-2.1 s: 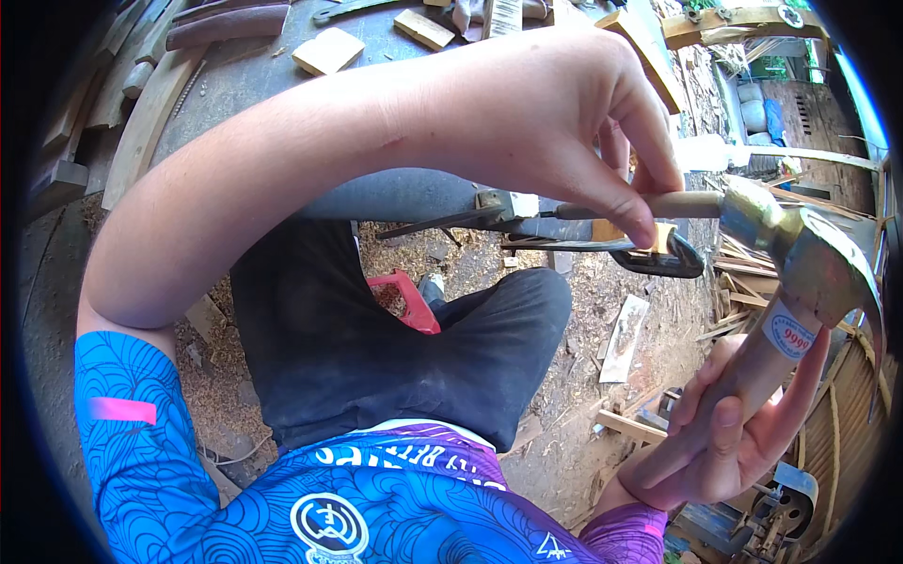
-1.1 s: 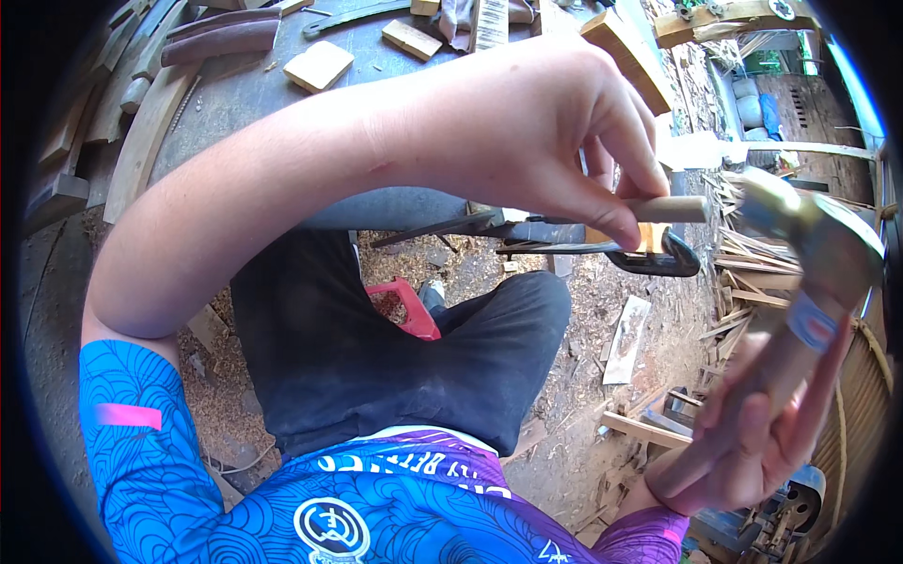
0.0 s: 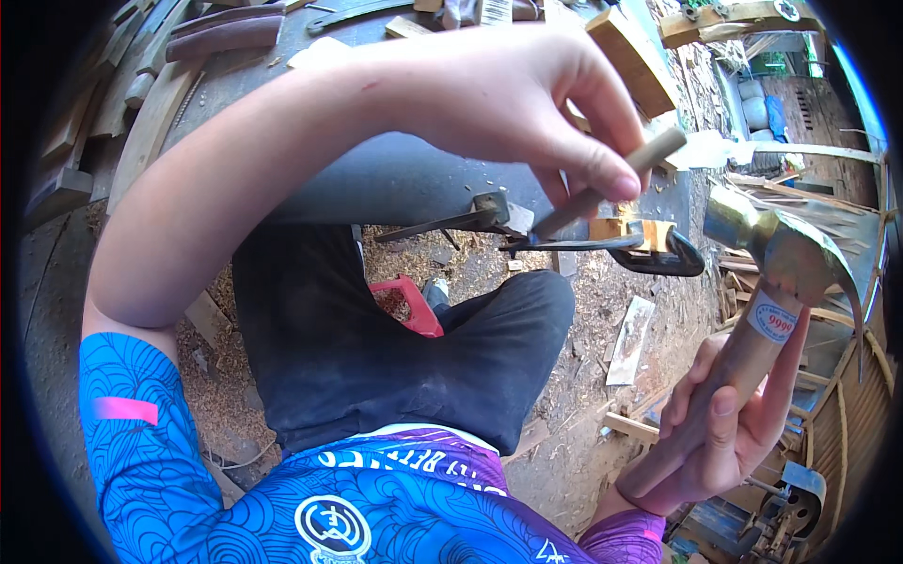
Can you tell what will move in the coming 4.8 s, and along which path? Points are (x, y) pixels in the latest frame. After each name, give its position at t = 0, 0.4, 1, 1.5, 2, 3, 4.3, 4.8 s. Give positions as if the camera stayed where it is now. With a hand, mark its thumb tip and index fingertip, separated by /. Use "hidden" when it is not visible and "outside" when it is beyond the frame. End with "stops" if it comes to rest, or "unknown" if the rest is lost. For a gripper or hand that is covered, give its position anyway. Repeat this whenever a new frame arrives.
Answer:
claw hammer with wooden handle: (759, 336) (745, 349) (781, 362) (846, 388) (800, 352) (839, 354) (659, 152) (643, 140)
small chisel with wooden handle: (604, 189) (619, 208) (616, 208) (620, 211) (604, 204) (611, 202) (601, 181) (607, 169)
left hand: (629, 203)/(625, 191) (630, 241)/(676, 228) (624, 240)/(669, 228) (623, 243)/(643, 203) (622, 241)/(639, 203) (616, 231)/(626, 193) (600, 200)/(603, 179) (613, 199)/(610, 176)
right hand: (736, 380)/(790, 303) (717, 392)/(776, 311) (741, 419)/(823, 338) (775, 427)/(860, 337) (771, 419)/(842, 317) (795, 404)/(858, 317) (649, 167)/(659, 149) (480, 260)/(481, 199)

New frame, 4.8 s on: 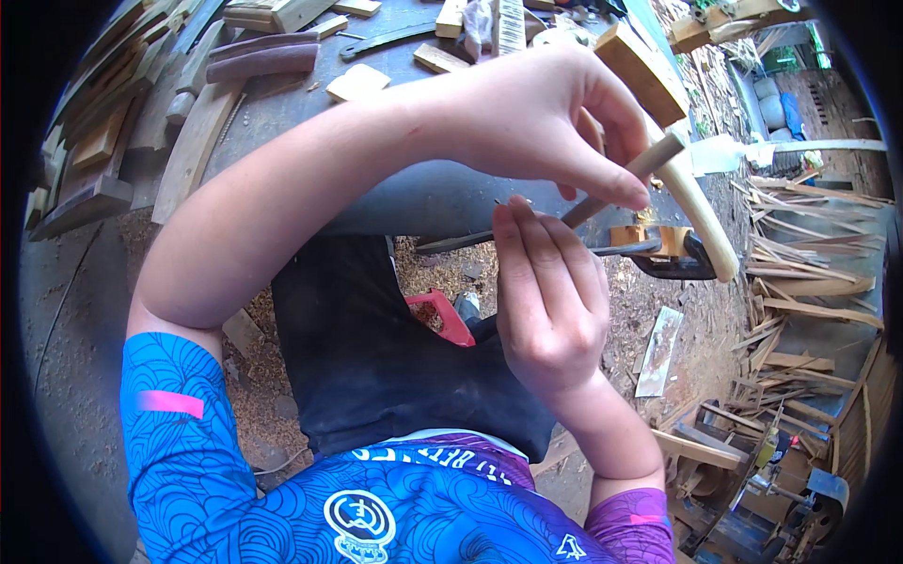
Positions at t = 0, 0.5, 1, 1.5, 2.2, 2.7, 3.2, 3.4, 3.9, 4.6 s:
small chisel with wooden handle: (621, 180) (550, 35) (338, 62) stops
dark metal C-clamp: (466, 240) (463, 238) (468, 224) (462, 224) (450, 221) (428, 220) (434, 222) (427, 221) (423, 224) (374, 212)
small wooden block workpiece: (540, 216) (540, 204) (537, 201) (535, 219) (525, 225) (519, 225) stops
left hand: (627, 208)/(625, 187) (567, 50)/(577, 20) (468, 245)/(475, 214) (475, 232)/(475, 219) (468, 234)/(469, 216) (464, 243)/(449, 197) (466, 247)/(463, 204) (464, 244)/(453, 207) (464, 238)/(443, 218) (453, 237)/(431, 218)
right hand: (510, 269)/(509, 213) (513, 259)/(508, 211) (524, 251)/(513, 205) (527, 233)/(525, 213) (530, 236)/(523, 212) (503, 232)/(495, 223) (520, 310)/(529, 287) (495, 293)/(505, 276) (469, 281)/(476, 252) (446, 251)/(435, 232)

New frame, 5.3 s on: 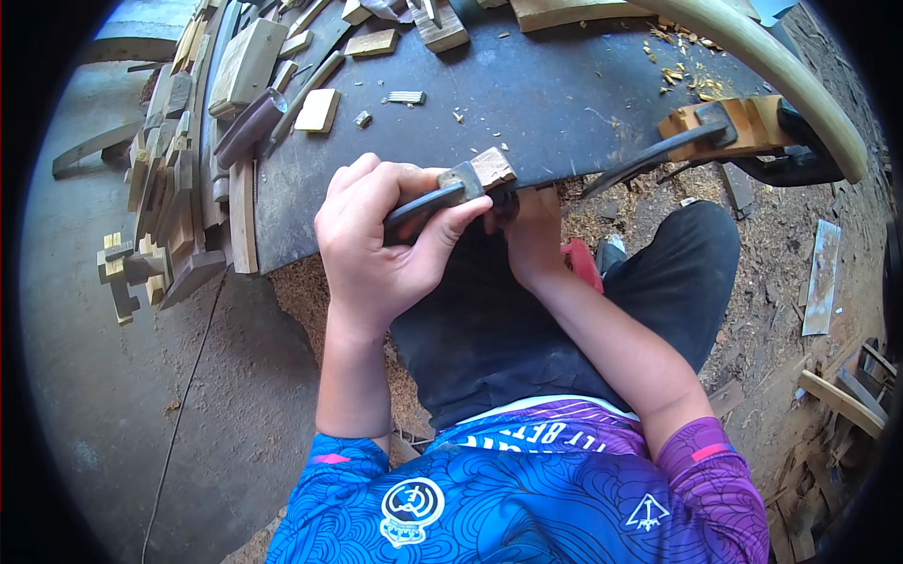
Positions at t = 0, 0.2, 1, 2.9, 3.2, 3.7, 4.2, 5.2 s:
dark metal C-clamp: (426, 202) (426, 211) (439, 179) (517, 186) (476, 212) (434, 210) hidden hidden
left hand: (478, 206)/(433, 196) (474, 204)/(425, 193) (482, 198)/(438, 192) (451, 232)/(451, 173) (443, 224)/(446, 166) (501, 206)/(491, 149) (568, 58)/outside (528, 165)/(512, 138)
right hand: (522, 176)/(505, 185) (503, 181)/(492, 193) (488, 202)/(480, 180) (500, 191)/(494, 165) (503, 199)/(484, 168) (473, 199)/(483, 188) (427, 269)/(399, 237) (400, 248)/(396, 225)

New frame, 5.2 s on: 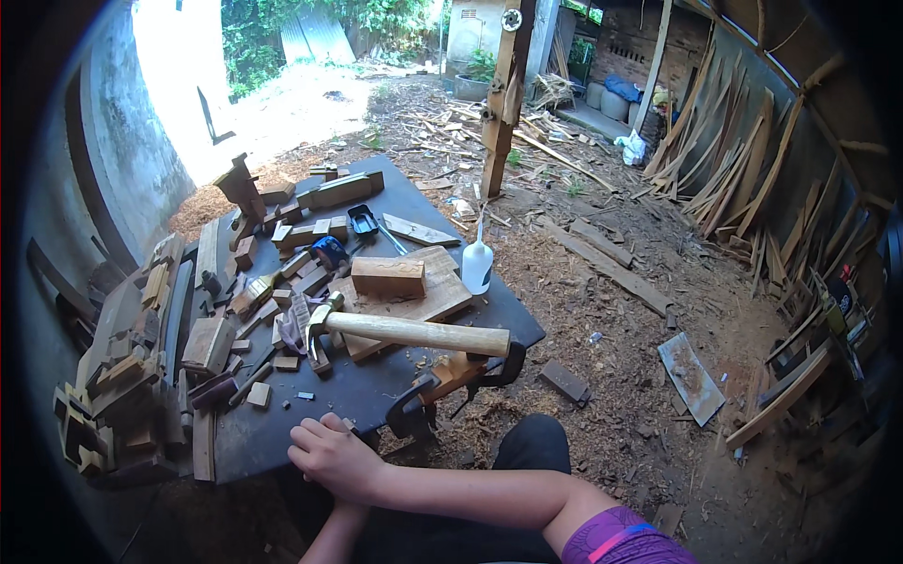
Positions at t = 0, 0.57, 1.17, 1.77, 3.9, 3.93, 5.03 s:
small chisel with wooden handle: (248, 385) (248, 385) (248, 385) (248, 385) (267, 355) (266, 356) (369, 367)
left hand: (382, 433)/(369, 417) (363, 492)/(356, 488) (308, 424)/(313, 416) (304, 431)/(312, 423) (262, 380)/(259, 378) (263, 381)/(260, 377) (369, 371)/(372, 343)
right hand: (309, 478)/(306, 461) (309, 433)/(316, 403) (379, 330)/(373, 302) (388, 328)/(384, 303) (375, 343)/(383, 325) (375, 343)/(383, 325) (388, 347)/(397, 324)

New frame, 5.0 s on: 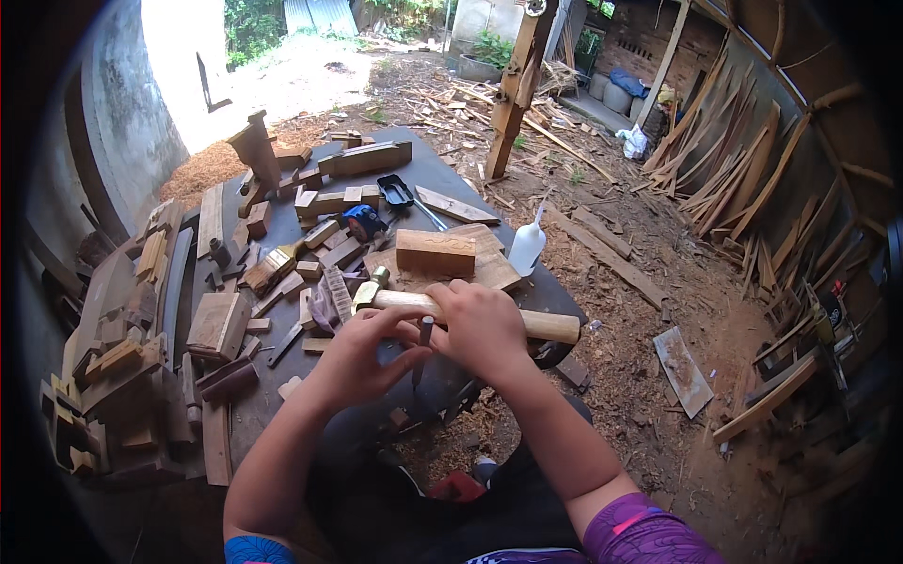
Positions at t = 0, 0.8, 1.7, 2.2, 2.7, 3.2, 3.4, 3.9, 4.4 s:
claw hammer with wooden handle: (459, 312) (593, 367) (593, 379) (584, 371) (570, 367) (565, 365) (569, 368) (559, 378) (563, 359)
small chisel with wooden handle: (422, 350) (416, 404) (384, 404) (385, 403) (394, 404) (394, 402) (394, 398) (396, 393) (399, 388)
left hand: (419, 354)/(425, 324) (438, 417)/(444, 387) (415, 413)/(421, 380) (420, 416)/(417, 381) (429, 417)/(425, 397) (425, 414)/(416, 399) (424, 415)/(419, 398) (422, 411)/(420, 394) (426, 413)/(422, 391)
right hand: (430, 328)/(440, 304) (606, 372)/(570, 353) (569, 439)/(586, 356) (549, 433)/(589, 336) (540, 425)/(574, 331) (531, 430)/(573, 333) (537, 430)/(575, 330) (543, 436)/(560, 339) (560, 418)/(590, 288)

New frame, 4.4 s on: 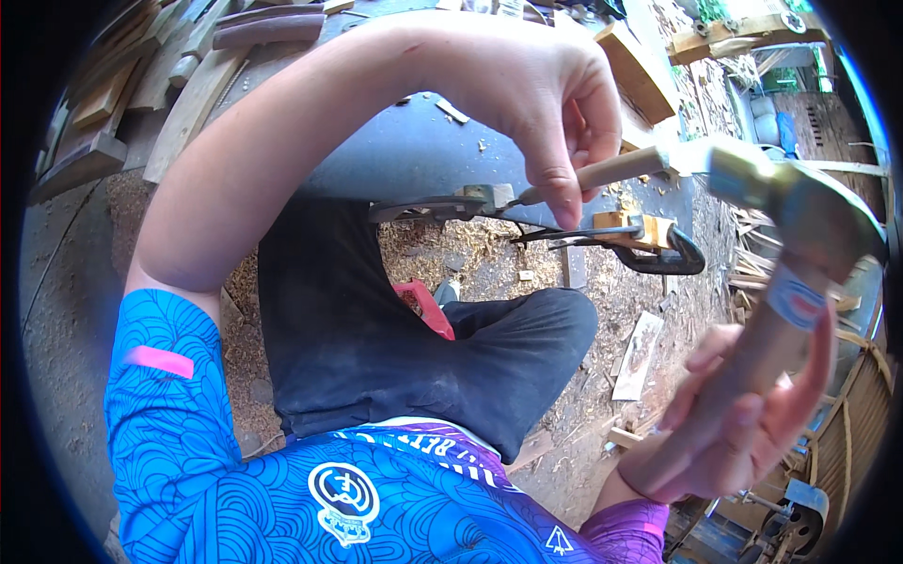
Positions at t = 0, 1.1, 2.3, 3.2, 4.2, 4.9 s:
claw hammer with wooden handle: (779, 324) (821, 328) (725, 313) (723, 313) (818, 325) (815, 316)
small chisel with wooden handle: (590, 176) (590, 180) (588, 166) (582, 160) (582, 166) (584, 174)
left hand: (559, 230)/(565, 197) (556, 228)/(552, 188) (583, 216)/(582, 195) (576, 216)/(576, 189) (572, 213)/(551, 169) (567, 217)/(552, 185)
right hand: (768, 391)/(822, 291) (782, 399)/(829, 290) (717, 368)/(749, 284) (710, 372)/(748, 284) (791, 389)/(835, 277) (806, 378)/(839, 280)

